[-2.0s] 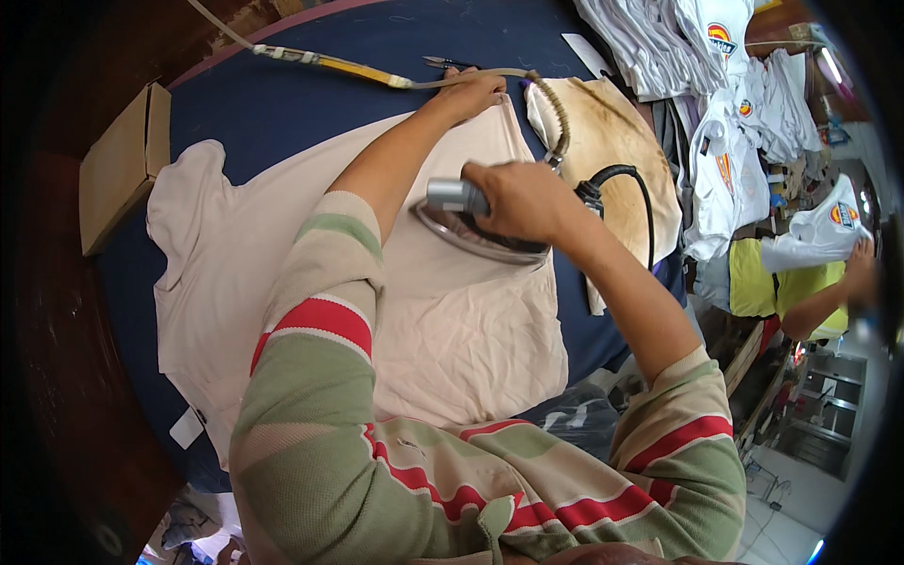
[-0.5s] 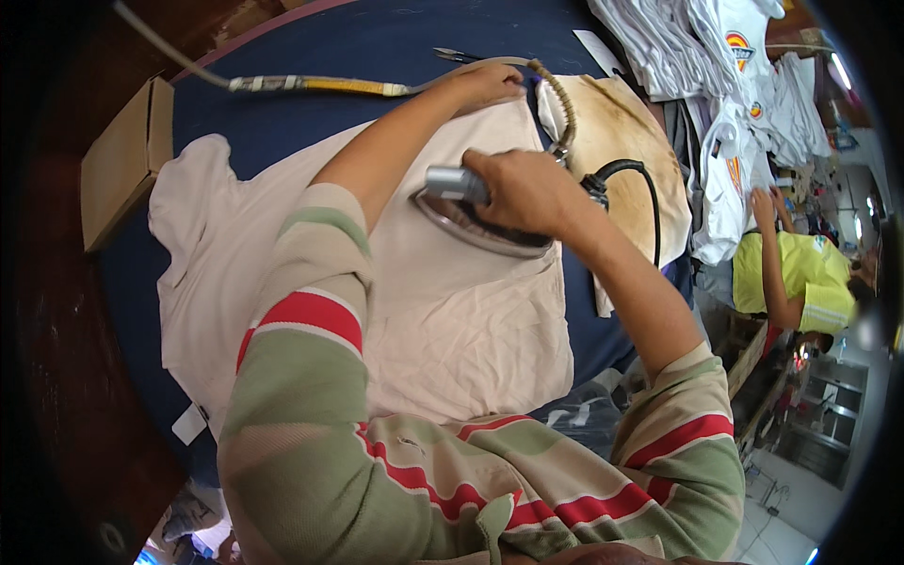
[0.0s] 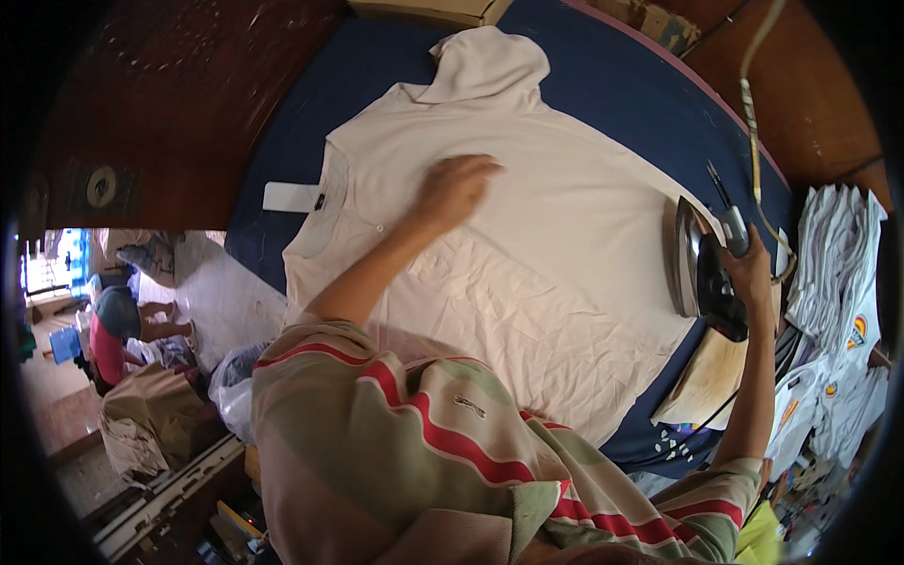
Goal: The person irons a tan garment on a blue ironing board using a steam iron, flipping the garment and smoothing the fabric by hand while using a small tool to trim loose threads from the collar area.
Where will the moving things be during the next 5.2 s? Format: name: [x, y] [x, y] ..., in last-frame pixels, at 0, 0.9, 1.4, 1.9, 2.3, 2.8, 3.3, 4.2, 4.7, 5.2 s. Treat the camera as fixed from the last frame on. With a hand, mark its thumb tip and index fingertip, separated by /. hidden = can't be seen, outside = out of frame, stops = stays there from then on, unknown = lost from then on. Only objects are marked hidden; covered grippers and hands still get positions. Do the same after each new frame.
steam iron: [710, 268] [579, 223] [438, 111] [388, 146] [376, 146] [363, 163] [366, 172] [369, 153] [370, 160] [355, 188]
tan shirt: [494, 240] [494, 240] [491, 249] [437, 242] [437, 242] [442, 242] [450, 243] [466, 236] [474, 234] [472, 243]
white hang tag: [291, 198] [291, 198] [291, 198] [290, 194] [278, 191] [260, 201] stops
left hand: [481, 179]/[499, 162] [397, 76]/[393, 71] [354, 120]/[349, 120] [318, 205]/[314, 178] [284, 211]/[281, 190] [306, 247]/[299, 244] [301, 247]/[298, 246] stops
right hand: [728, 248]/[748, 222] [558, 188]/[578, 161] [392, 65]/[416, 61] [342, 126]/[359, 97] [329, 136]/[344, 108] [323, 156]/[327, 126] [336, 180]/[326, 163] [335, 151]/[331, 124] [342, 162]/[333, 146] [326, 192]/[312, 173]

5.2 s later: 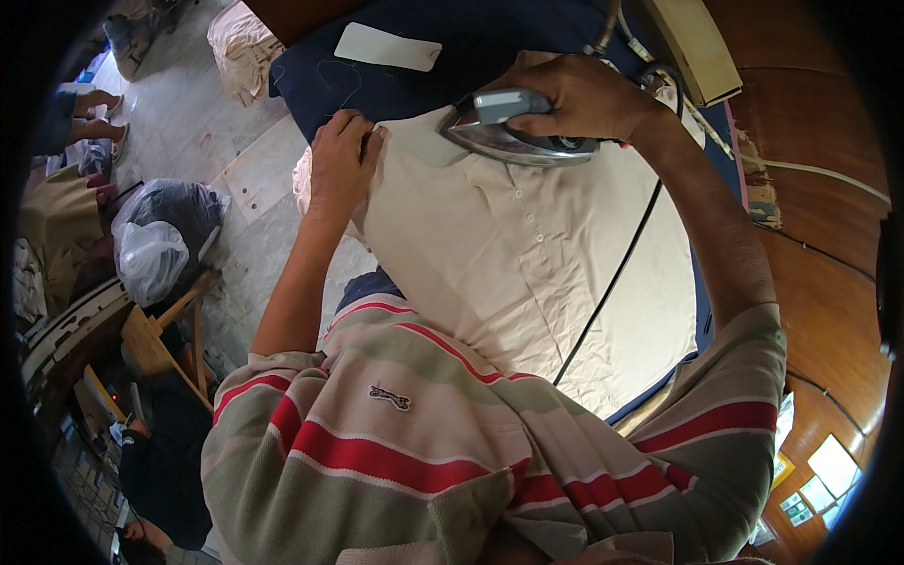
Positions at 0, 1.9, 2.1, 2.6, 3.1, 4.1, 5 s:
steam iron: [520, 133] [644, 407] [657, 443] [670, 434] [680, 437] stops
tan shirt: [544, 243] [528, 252] [528, 252] [528, 252] [532, 252] [515, 257] [536, 249]
left hand: [381, 133]/[371, 129] [479, 128]/[493, 120] [477, 123]/[489, 114] [512, 102]/[525, 91] [633, 88]/[632, 61] [630, 114]/[625, 78] [692, 82]/[714, 75]
right hand: [516, 122]/[502, 82] [646, 401]/[654, 385] [675, 424]/[683, 418] [693, 401]/[706, 400] [700, 320]/[711, 311] [702, 324]/[707, 316] [724, 299]/[742, 304]

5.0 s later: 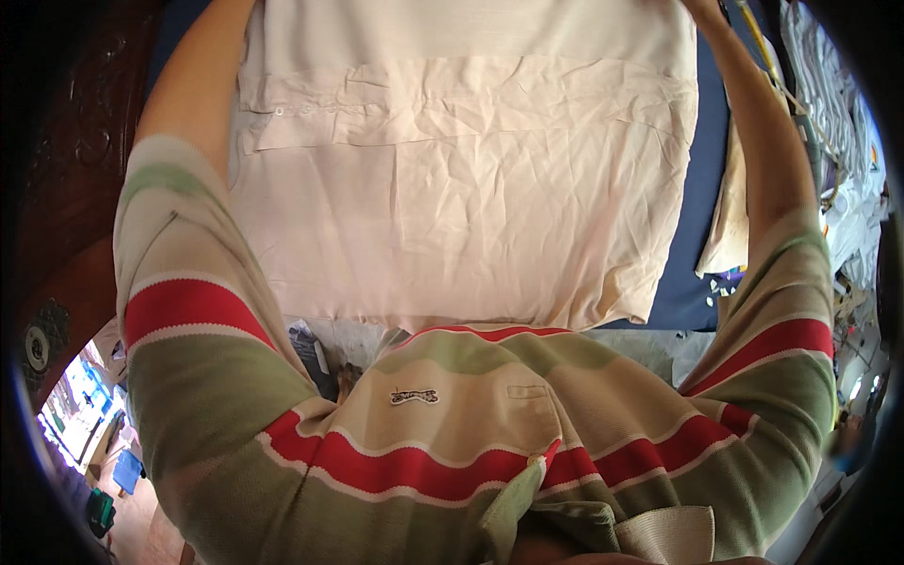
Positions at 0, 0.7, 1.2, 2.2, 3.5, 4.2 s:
tan shirt: [459, 127] [446, 102] [463, 101] [444, 111] [472, 117] [444, 119]
black thread snips: outside outside outside outside [320, 129] [294, 98]
right hand: outside [675, 97]/[685, 98] [675, 78]/[678, 64] outside [368, 116]/[382, 103] [319, 70]/[322, 92]

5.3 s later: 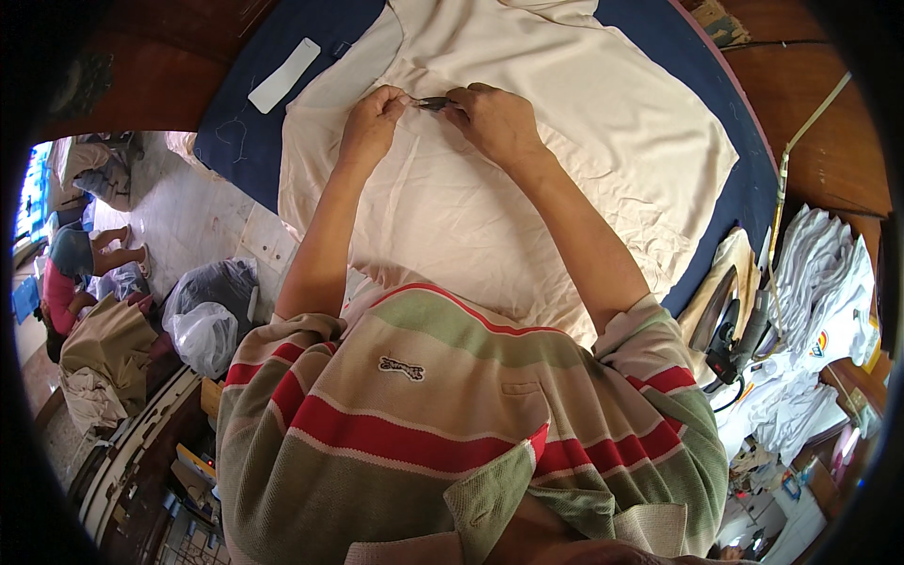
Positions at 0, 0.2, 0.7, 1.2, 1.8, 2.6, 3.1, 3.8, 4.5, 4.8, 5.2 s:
steam iron: [727, 325] [727, 325] [727, 325] [727, 325] [727, 325] [727, 325] [727, 325] [727, 325] [724, 319] [708, 289] [526, 180]
tan shirt: [508, 172] [507, 172] [515, 162] [515, 162] [521, 171] [523, 166] [534, 181] [506, 173] stops
black thread snips: [436, 103] [438, 105] [570, 136] [731, 218] [744, 221] stops
left hand: [403, 98]/[406, 100] [405, 98]/[408, 102] [319, 149]/[317, 146] [310, 139]/[311, 108] [400, 80]/[387, 49] outside outside [418, 60]/[422, 26] [574, 351]/[584, 343] [491, 177]/[503, 153] [411, 84]/[420, 55]
right hand: [449, 111]/[457, 105] [446, 110]/[454, 105] [562, 148]/[563, 127] [723, 228]/[739, 217] [668, 244]/[674, 245] [701, 230]/[705, 225] [719, 157]/[728, 158] [645, 245]/[668, 224] [747, 300]/[749, 307] [723, 274]/[746, 254] [526, 141]/[537, 112]

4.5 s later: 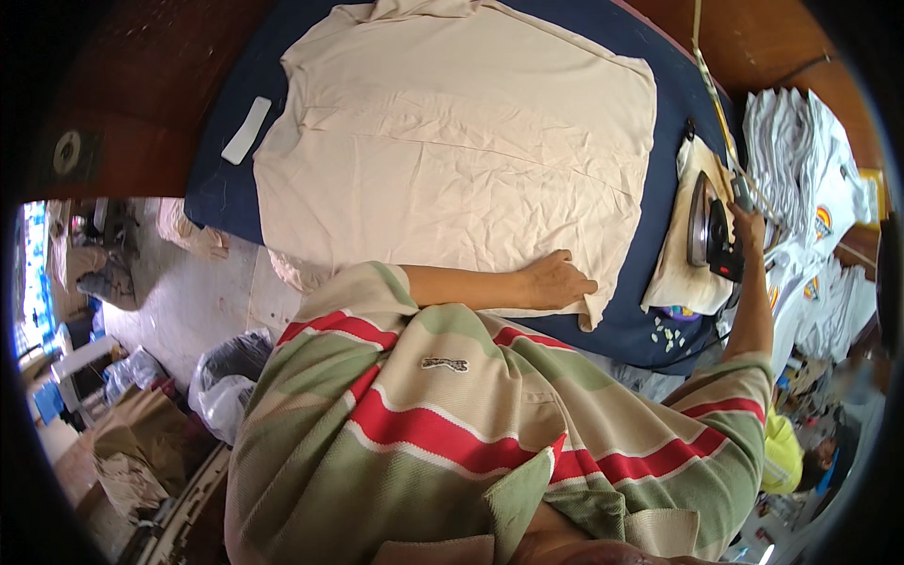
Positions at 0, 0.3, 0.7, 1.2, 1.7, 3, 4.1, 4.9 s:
steam iron: [715, 229] [673, 191] [447, 141] [441, 105] [431, 130] [401, 83] [377, 68] [414, 100]
left hand: [574, 306]/[582, 296] [436, 163]/[440, 139] [352, 113]/[353, 87] [344, 112]/[341, 84] [341, 113]/[340, 84] [332, 98]/[333, 72] [332, 102]/[329, 74] [328, 102]/[326, 75]
right hand: [730, 203]/[736, 211] [685, 176]/[701, 150] [448, 117]/[451, 93] [439, 82]/[445, 61] [439, 113]/[433, 87] [377, 66]/[404, 50] [402, 71]/[384, 55] [425, 107]/[440, 86]

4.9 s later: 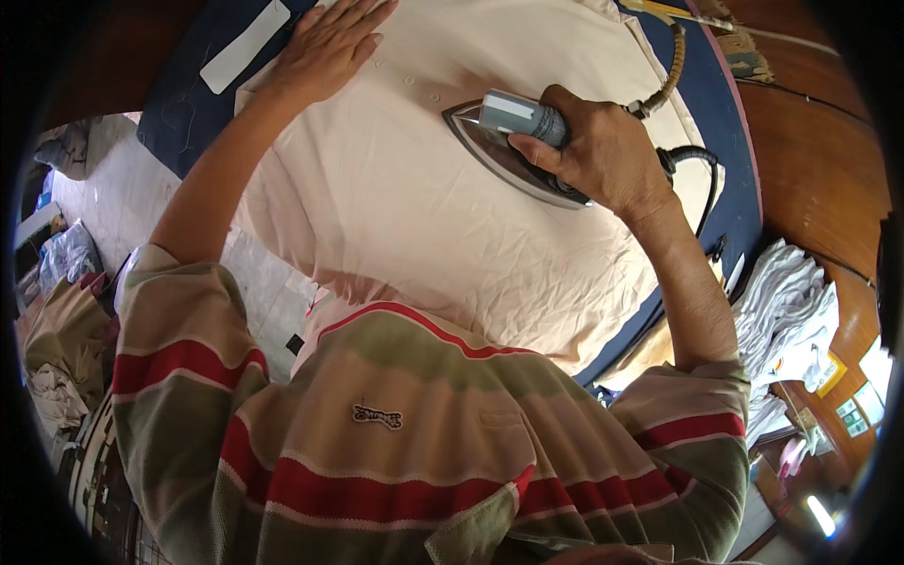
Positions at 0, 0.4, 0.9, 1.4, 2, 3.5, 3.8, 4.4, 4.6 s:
steam iron: [523, 153] [448, 164] [490, 182] [580, 110] [436, 30] [601, 170] [506, 187] [322, 197] [299, 165]
tan shirt: [473, 177] [473, 177] [473, 177] [473, 177] [473, 177] [473, 177] [446, 148] [446, 166] [450, 156]
left hand: [373, 37]/outside [369, 32]/outside [372, 26]/outside [334, 12]/outside [280, 96]/[266, 82] outside [246, 122]/[233, 122] [234, 163]/[224, 169] [243, 177]/[246, 189]
right hand: [516, 140]/[541, 110] [436, 155]/[472, 116] [487, 152]/[522, 129] [584, 60]/[618, 50] outside [600, 146]/[624, 136] [505, 182]/[536, 142] [291, 175]/[326, 129] [255, 150]/[291, 98]

